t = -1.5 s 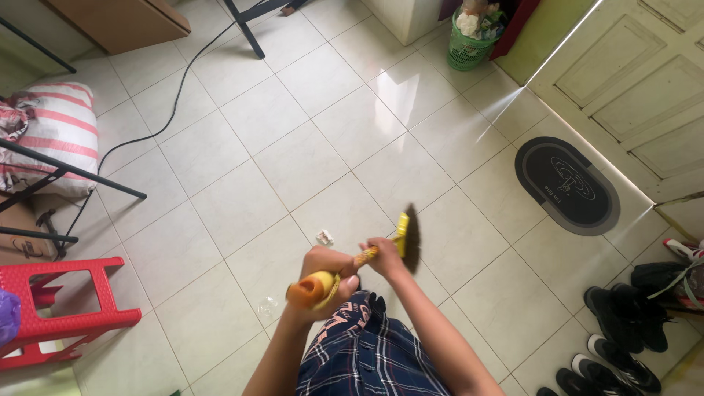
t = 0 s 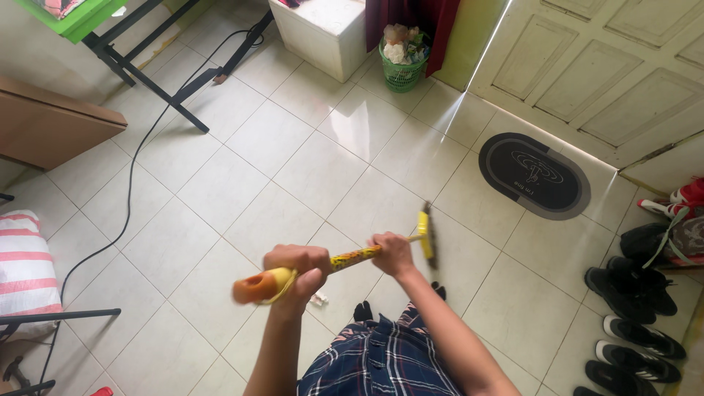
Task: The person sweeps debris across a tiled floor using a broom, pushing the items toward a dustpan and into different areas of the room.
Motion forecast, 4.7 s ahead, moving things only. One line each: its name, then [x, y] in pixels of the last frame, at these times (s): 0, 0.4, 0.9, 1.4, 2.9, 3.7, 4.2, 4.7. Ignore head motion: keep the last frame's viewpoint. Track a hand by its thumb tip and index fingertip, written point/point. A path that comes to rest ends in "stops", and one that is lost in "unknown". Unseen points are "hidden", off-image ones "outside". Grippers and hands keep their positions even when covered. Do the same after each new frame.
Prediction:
yellow broom with patterned handle: [357, 257] [413, 233] [444, 202] [479, 187] [459, 63] [516, 16] [527, 47] [506, 17]
left hand: [324, 270]/[305, 280] [411, 234]/[388, 243] [464, 187]/[435, 202] [511, 162]/[487, 177] outside/[461, 16] outside outside/[549, 7] outside
right hand: [371, 241]/[377, 247] [413, 231]/[420, 236] [427, 202]/[436, 209] [462, 197]/[470, 200] [439, 91]/[446, 96] [477, 57]/[484, 61] [504, 77]/[511, 77] [470, 56]/[477, 59]

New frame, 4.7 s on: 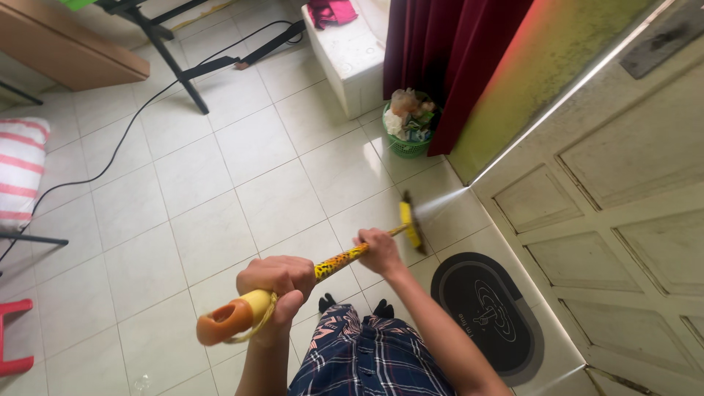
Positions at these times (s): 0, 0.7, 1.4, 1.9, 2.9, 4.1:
yellow broom with patterned handle: [345, 259] [333, 244] [295, 207] [235, 177] [278, 153] [213, 144]
left hand: [302, 294]/[278, 302] [298, 267]/[280, 269] [223, 203]/[217, 206] [142, 170]/[133, 178] [216, 126]/[205, 141] [105, 124]/[108, 137]
right hand: [355, 238]/[363, 244] [348, 232]/[356, 237] [325, 208]/[334, 212] [269, 181]/[276, 187] [298, 168]/[309, 173] [257, 153]/[266, 157]

